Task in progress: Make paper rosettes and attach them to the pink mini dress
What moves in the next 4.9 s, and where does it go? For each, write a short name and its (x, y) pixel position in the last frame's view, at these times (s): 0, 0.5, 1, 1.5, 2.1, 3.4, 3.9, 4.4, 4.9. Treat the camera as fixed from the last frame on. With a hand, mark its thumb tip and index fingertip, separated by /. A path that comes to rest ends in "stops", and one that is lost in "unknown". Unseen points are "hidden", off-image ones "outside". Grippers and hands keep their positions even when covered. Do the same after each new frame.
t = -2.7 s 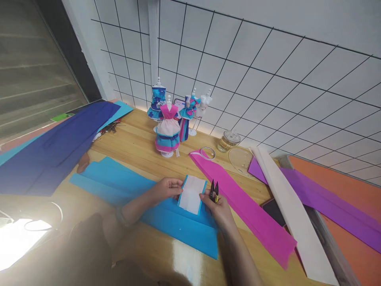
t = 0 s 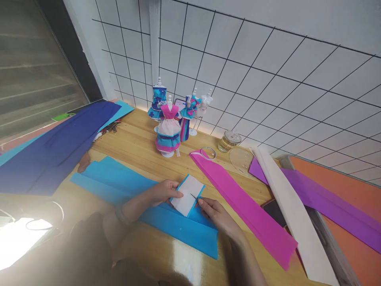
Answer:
white paper piece with blue edges: (188, 195) (187, 195) (187, 196) (187, 196) (185, 196) (185, 202) (185, 203) stops
yellow and black thread snips: (197, 199) (197, 199) (197, 200) (197, 200) (197, 199) (191, 198) stops
left hand: (185, 196)/(187, 195) (185, 195)/(188, 194) (184, 196)/(188, 194) (185, 196)/(188, 194) (184, 195)/(187, 194) (186, 201)/(190, 201) (186, 201)/(189, 202) (186, 202)/(189, 204) (186, 203)/(188, 205)
right hand: (200, 200)/(198, 212) (199, 200)/(197, 211) (199, 200)/(200, 213) (199, 201)/(196, 211) (199, 199)/(196, 210) (194, 200)/(197, 212) (194, 200)/(198, 213) (191, 199)/(193, 212) (190, 198)/(193, 213)

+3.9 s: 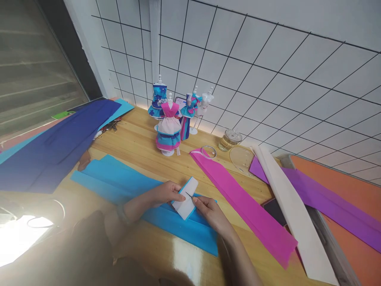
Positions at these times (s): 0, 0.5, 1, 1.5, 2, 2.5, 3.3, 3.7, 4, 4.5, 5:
white paper piece with blue edges: (185, 202) (184, 203) (185, 205) (185, 205) (185, 206) (185, 206) (184, 197) (186, 204) (188, 202) (188, 201) (187, 194)
yellow and black thread snips: (190, 197) (190, 197) (189, 197) (188, 196) (188, 196) (194, 194) (210, 185) (218, 193) stops
left hand: (186, 200)/(189, 200) (186, 201)/(190, 203) (187, 201)/(189, 204) (187, 202)/(189, 204) (188, 202)/(189, 204) (186, 200)/(188, 201) (186, 193)/(188, 195) (189, 197)/(191, 197) (189, 194)/(190, 196) (189, 193)/(188, 195) (187, 188)/(184, 187)
right hand: (194, 198)/(198, 211) (192, 198)/(193, 210) (191, 197)/(194, 211) (191, 197)/(191, 211) (190, 197)/(191, 210) (196, 194)/(193, 203) (210, 189)/(210, 182) (192, 199)/(189, 199) (193, 197)/(191, 198) (194, 196)/(192, 198) (198, 194)/(196, 193)

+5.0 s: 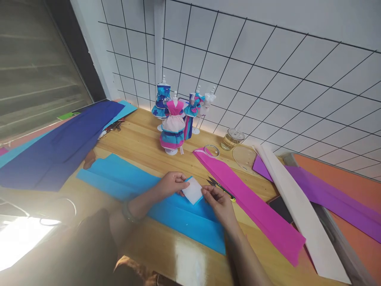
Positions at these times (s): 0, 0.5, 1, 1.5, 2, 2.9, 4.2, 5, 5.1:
right hand: (204, 190)/(201, 190) (205, 192)/(205, 181) (200, 197)/(204, 178) (200, 197)/(204, 179) (200, 195)/(205, 179) (197, 196)/(206, 177) (193, 202)/(188, 195) stops

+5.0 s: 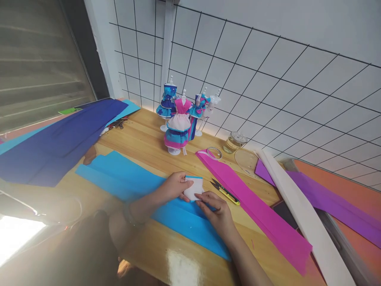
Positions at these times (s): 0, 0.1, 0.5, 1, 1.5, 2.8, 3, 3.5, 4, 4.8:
left hand: (197, 182)/(194, 184) (198, 182)/(194, 184) (198, 181)/(194, 182) (203, 186)/(191, 187) (203, 186)/(192, 187) (199, 184)/(194, 185) (201, 189)/(199, 182) (200, 195)/(201, 180) (199, 196)/(201, 180) (201, 192)/(200, 184)
right hand: (199, 203)/(193, 195) (198, 202)/(193, 196) (203, 197)/(202, 191) (205, 194)/(199, 197) (204, 194)/(200, 200) (199, 203)/(196, 196) (201, 202)/(197, 195) (202, 201)/(200, 193) (202, 201)/(200, 193) (205, 197)/(201, 192)

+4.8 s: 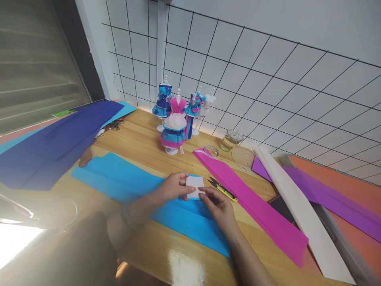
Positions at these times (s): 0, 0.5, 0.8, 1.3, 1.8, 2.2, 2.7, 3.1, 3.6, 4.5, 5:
white paper piece with blue edges: (195, 187) (193, 189) (193, 189) (193, 189) (192, 189) (193, 189) (200, 182) (199, 183) (199, 181) stops
left hand: (198, 190)/(197, 182) (196, 182)/(192, 185) (196, 182)/(192, 184) (195, 181)/(192, 183) (195, 181)/(192, 184) (195, 182)/(192, 182) (197, 185)/(195, 175) (198, 191)/(199, 190) (196, 187)/(199, 190) (199, 189)/(199, 188) (199, 189)/(199, 187)
right hand: (202, 195)/(198, 190) (201, 197)/(195, 191) (201, 197)/(196, 191) (198, 200)/(194, 194) (196, 202)/(192, 195) (198, 200)/(193, 197) (206, 191)/(203, 190) (203, 192)/(200, 191) (205, 192)/(203, 190) (206, 192)/(205, 189) (206, 191)/(206, 189)

